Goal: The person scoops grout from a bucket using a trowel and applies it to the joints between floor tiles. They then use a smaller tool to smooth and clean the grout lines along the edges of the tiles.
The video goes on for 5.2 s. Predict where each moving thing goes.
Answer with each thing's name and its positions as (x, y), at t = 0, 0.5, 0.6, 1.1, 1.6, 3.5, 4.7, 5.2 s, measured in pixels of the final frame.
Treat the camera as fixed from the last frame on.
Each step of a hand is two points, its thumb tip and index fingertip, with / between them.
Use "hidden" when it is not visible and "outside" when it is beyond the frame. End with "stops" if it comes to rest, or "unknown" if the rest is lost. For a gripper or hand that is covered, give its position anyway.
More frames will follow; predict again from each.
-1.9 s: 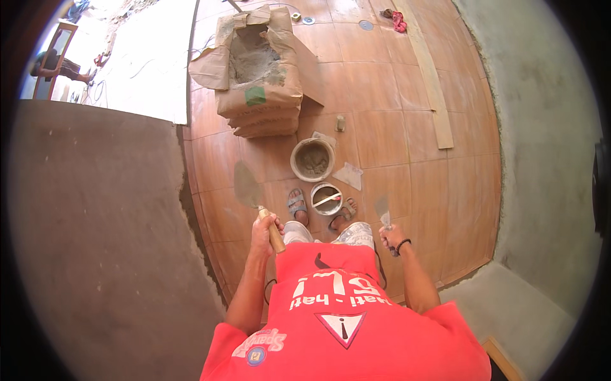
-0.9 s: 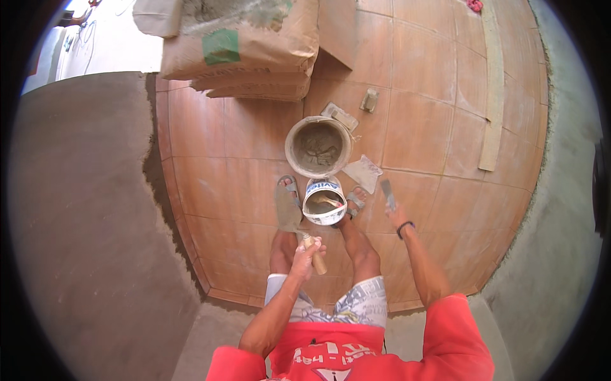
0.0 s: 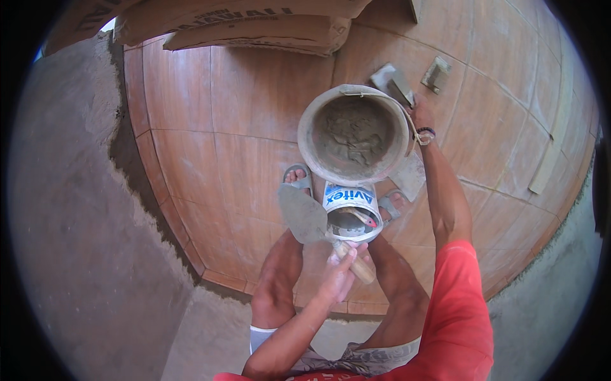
putty knife with black handle: (403, 98) (478, 130) (461, 118) (446, 145) (514, 267) hidden hidden hidden
gray grout bucket with wire handle: (353, 134) (353, 134) (353, 134) (357, 141) (454, 222) hidden hidden hidden
large rectangular float: (392, 86) (464, 118) (443, 111) (419, 137) (499, 279) hidden hidden hidden
left hand: (353, 250)/(354, 244) (345, 241)/(347, 239) (346, 241)/(350, 237) (352, 243)/(355, 235) (343, 245)/(344, 236) unknown
right hand: (404, 103)/(412, 96) (465, 134)/(456, 131) (447, 130)/(438, 126) (427, 143)/(416, 135) (510, 259)/(500, 246) unknown

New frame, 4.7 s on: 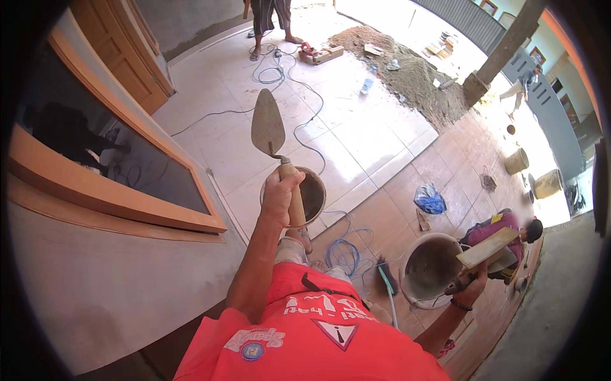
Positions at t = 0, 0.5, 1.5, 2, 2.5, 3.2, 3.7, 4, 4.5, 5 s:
pointed trowel with wooden handle: (276, 150) (244, 124) (220, 110) (230, 121) (232, 126) (227, 133) (245, 158) (252, 154) (257, 169) (260, 169)
putty knife with black handle: (477, 273) (444, 180) (320, 80) (288, 92) (278, 104) (284, 95) (287, 104) (288, 119) (288, 136) (289, 150)
white paint pail with brush inside: (292, 196) (265, 167) (248, 139) (255, 142) (251, 146) stops
gray grout bucket with wire handle: (432, 270) (402, 202) (310, 96) (284, 108) (274, 121) stops
large rectangular float: (488, 248) (426, 161) (300, 73) (275, 88) (265, 103) (257, 91) (258, 105) (278, 119) (284, 151) (280, 155)
left hand: (301, 173)/(296, 172) (273, 140)/(272, 144) (240, 125)/(241, 128) (248, 134)/(250, 137) (252, 136)/(252, 140) (250, 145)/(251, 148) (271, 173)/(273, 177) (276, 172)/(280, 174) (281, 179)/(280, 183) (279, 171)/(278, 175)
right hand: (486, 262)/(478, 257) (441, 173)/(432, 180) (312, 82)/(315, 88) (284, 94)/(289, 98) (275, 108)/(278, 112) (274, 92)/(273, 99) (273, 105)/(272, 114) (290, 122)/(293, 125) (295, 149)/(294, 148) (292, 152)/(287, 151)

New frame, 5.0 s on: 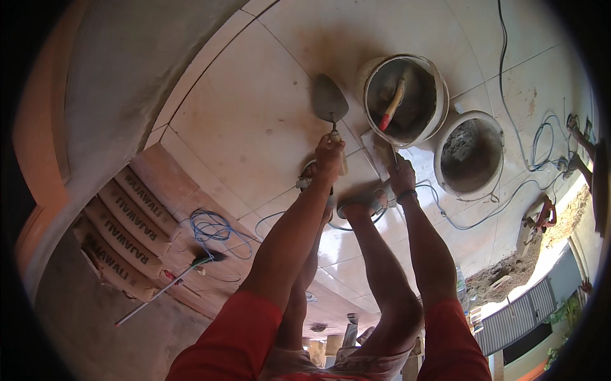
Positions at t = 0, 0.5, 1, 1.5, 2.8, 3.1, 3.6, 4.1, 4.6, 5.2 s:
pointed trowel with wooden handle: (332, 114) (346, 122) (339, 124) stops
putty knife with black handle: (395, 160) (405, 178) (410, 267) (513, 237) (80, 273) (86, 260) (67, 221) (41, 179) (30, 153) (41, 182)
left hand: (344, 141)/(337, 134) (356, 156)/(342, 143) (267, 264)/(263, 253) (295, 325)/(294, 318) (234, 310)/(237, 306) (211, 289)/(216, 284) (172, 299)/(176, 293) (149, 279)/(154, 275) (90, 244)/(99, 238) (80, 227)/(81, 223)
right hand: (389, 167)/(396, 154) (396, 192)/(395, 184) (400, 284)/(395, 280) (505, 251)/(504, 247) (87, 291)/(90, 288) (90, 271)/(94, 267) (58, 209)/(62, 213) (49, 125)/(49, 130) (32, 158)/(35, 154) (40, 184)/(43, 182)

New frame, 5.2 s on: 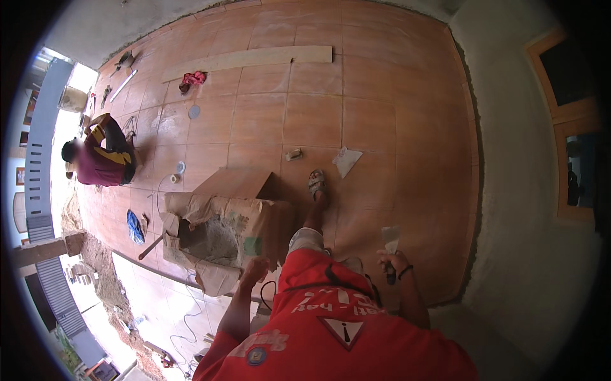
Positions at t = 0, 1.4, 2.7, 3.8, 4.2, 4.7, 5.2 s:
putty knife with black handle: (390, 248) (349, 162) (384, 127) (195, 282) (155, 283) (139, 275) (128, 303)
small wooden-handled float: (294, 154) (296, 155) (263, 175) (254, 365) (214, 362) (186, 364) (187, 377)
triangular white plastic spreader: (347, 161) (346, 170) (378, 147) (202, 293) (165, 294) (155, 284) (145, 309)
left hand: (267, 263)/(268, 264) (293, 162)/(292, 157) (260, 182)/(264, 167) (257, 363)/(254, 360) (217, 358)/(215, 358) (189, 361)/(194, 363) (190, 377)/(194, 376)
right hand: (384, 255)/(379, 255) (352, 161)/(346, 159) (386, 139)/(383, 135) (205, 293)/(204, 287) (164, 291)/(164, 288) (148, 280)/(147, 279) (136, 306)/(135, 305)

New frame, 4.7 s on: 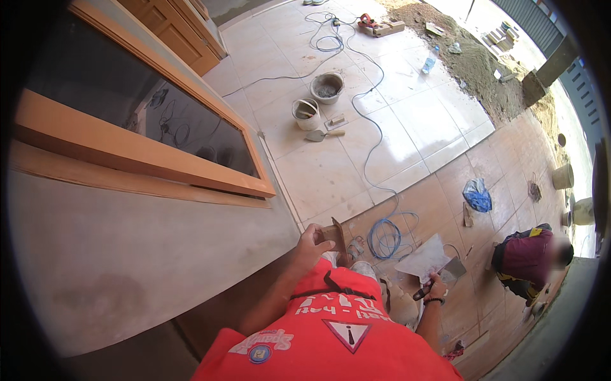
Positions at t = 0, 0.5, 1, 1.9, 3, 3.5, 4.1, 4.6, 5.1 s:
putty knife with black handle: (445, 275) (464, 190) (468, 163) (429, 22) (315, 20) (331, 77) (339, 95) (355, 71) (319, 32)
small wooden-handled float: (333, 235) (326, 154) (306, 88) (364, 110) (382, 67) (370, 107) (349, 142) (344, 143) (344, 143)
triangular white plastic spreader: (425, 260) (436, 177) (449, 149) (414, 19) (323, 17) (343, 75) (332, 115) stops
left hand: (331, 243)/(325, 232) (322, 155)/(317, 155) (306, 90)/(300, 90) (365, 115)/(363, 121) (385, 72)/(387, 79) (373, 108)/(377, 117) (353, 144)/(354, 152) (384, 126)/(385, 133) (385, 119)/(388, 121)
right hand: (432, 274)/(433, 274) (451, 193)/(453, 195) (459, 164)/(462, 165) (429, 29)/(428, 28) (321, 19)/(322, 19) (341, 74)/(342, 75) (350, 99)/(351, 97) (359, 68)/(357, 70) (326, 29)/(320, 33)

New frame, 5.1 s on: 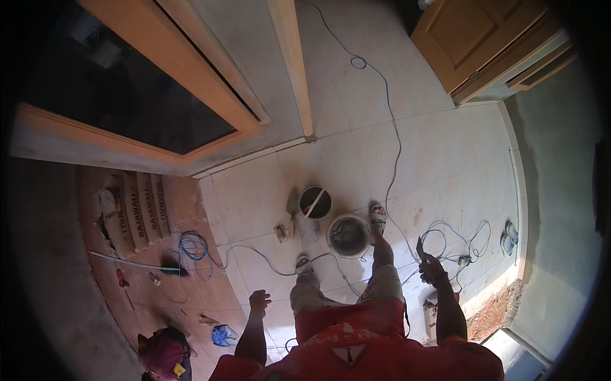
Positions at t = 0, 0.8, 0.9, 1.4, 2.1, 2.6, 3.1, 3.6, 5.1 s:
putty knife with black handle: (422, 254) (434, 149) (433, 150) (385, 92) (334, 121) (327, 126) (326, 127) (324, 128) (319, 123)
left hand: (264, 291)/(265, 292) (337, 272)/(335, 275) (338, 266)/(336, 269) (356, 194)/(354, 193) (371, 137)/(370, 138) (356, 140)/(356, 140) (348, 137)/(347, 138) (346, 139)/(345, 140) (350, 141)/(349, 142)
right hand: (420, 267)/(421, 255) (445, 157)/(438, 151) (443, 151)/(436, 145) (394, 85)/(388, 86) (346, 115)/(337, 116) (340, 122)/(331, 123) (340, 122)/(331, 124) (339, 123)/(329, 125) (321, 117)/(316, 116)

